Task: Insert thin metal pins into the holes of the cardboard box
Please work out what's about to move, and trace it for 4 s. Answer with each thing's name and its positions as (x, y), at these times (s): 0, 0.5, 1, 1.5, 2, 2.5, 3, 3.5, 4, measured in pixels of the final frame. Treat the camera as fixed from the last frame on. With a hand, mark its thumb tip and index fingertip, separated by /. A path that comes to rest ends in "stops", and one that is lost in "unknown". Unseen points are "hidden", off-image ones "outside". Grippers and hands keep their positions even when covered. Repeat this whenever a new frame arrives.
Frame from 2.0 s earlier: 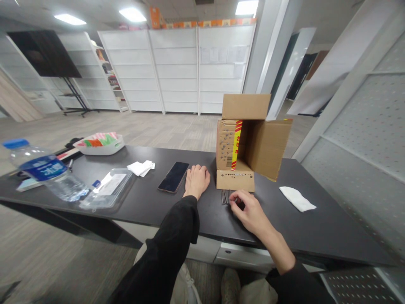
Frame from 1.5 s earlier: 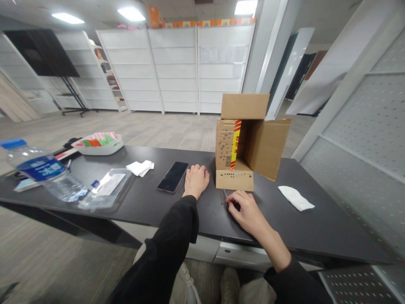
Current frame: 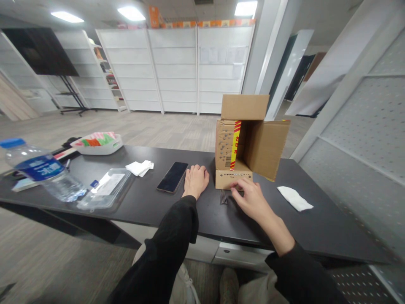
right hand: (234, 189)/(230, 189) (236, 176)/(233, 173) (236, 177)/(233, 173) (236, 177)/(234, 175) (237, 177)/(235, 175) (236, 176)/(235, 173) stops

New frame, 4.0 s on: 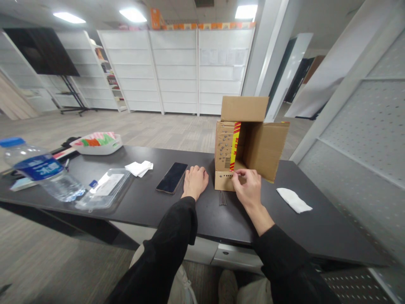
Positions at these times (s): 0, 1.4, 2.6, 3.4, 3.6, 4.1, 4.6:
thin metal pin: (235, 174) (236, 188) (225, 198) (226, 198) hidden hidden hidden
right hand: (236, 174)/(236, 175) (231, 190)/(231, 190) (231, 206)/(226, 206) (237, 186)/(233, 186) (238, 178)/(234, 176) stops

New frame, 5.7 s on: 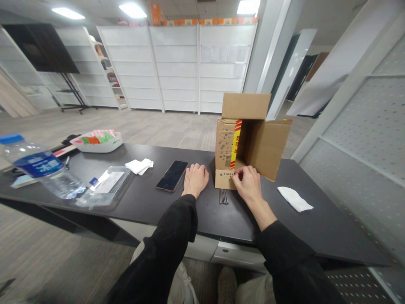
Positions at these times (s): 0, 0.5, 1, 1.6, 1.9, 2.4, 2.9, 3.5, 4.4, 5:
thin metal pin: (234, 174) (233, 175) (233, 174) (234, 173) (236, 173) (234, 172) (232, 190) (229, 197) stops
right hand: (237, 174)/(237, 175) (236, 176)/(237, 175) (238, 175)/(238, 174) (239, 173)/(236, 171) (241, 171)/(238, 170) (239, 174)/(239, 174) (239, 193)/(235, 193) (234, 201)/(230, 202) (231, 205)/(227, 203) (231, 204)/(227, 204)

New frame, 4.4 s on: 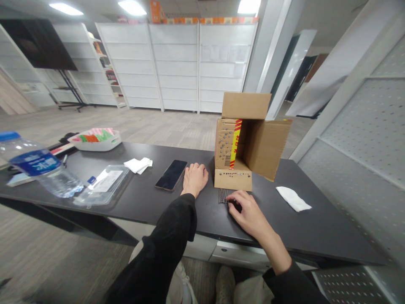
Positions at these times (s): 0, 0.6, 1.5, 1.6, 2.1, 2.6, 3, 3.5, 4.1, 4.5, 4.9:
right hand: (231, 204)/(226, 203) (231, 204)/(226, 204) (225, 207)/(215, 198) (225, 207)/(214, 199) (227, 206)/(218, 201) (227, 206)/(219, 199) (228, 205)/(219, 198) (241, 187)/(237, 182) (242, 174)/(239, 171) (239, 175)/(237, 174) (240, 175)/(238, 175)

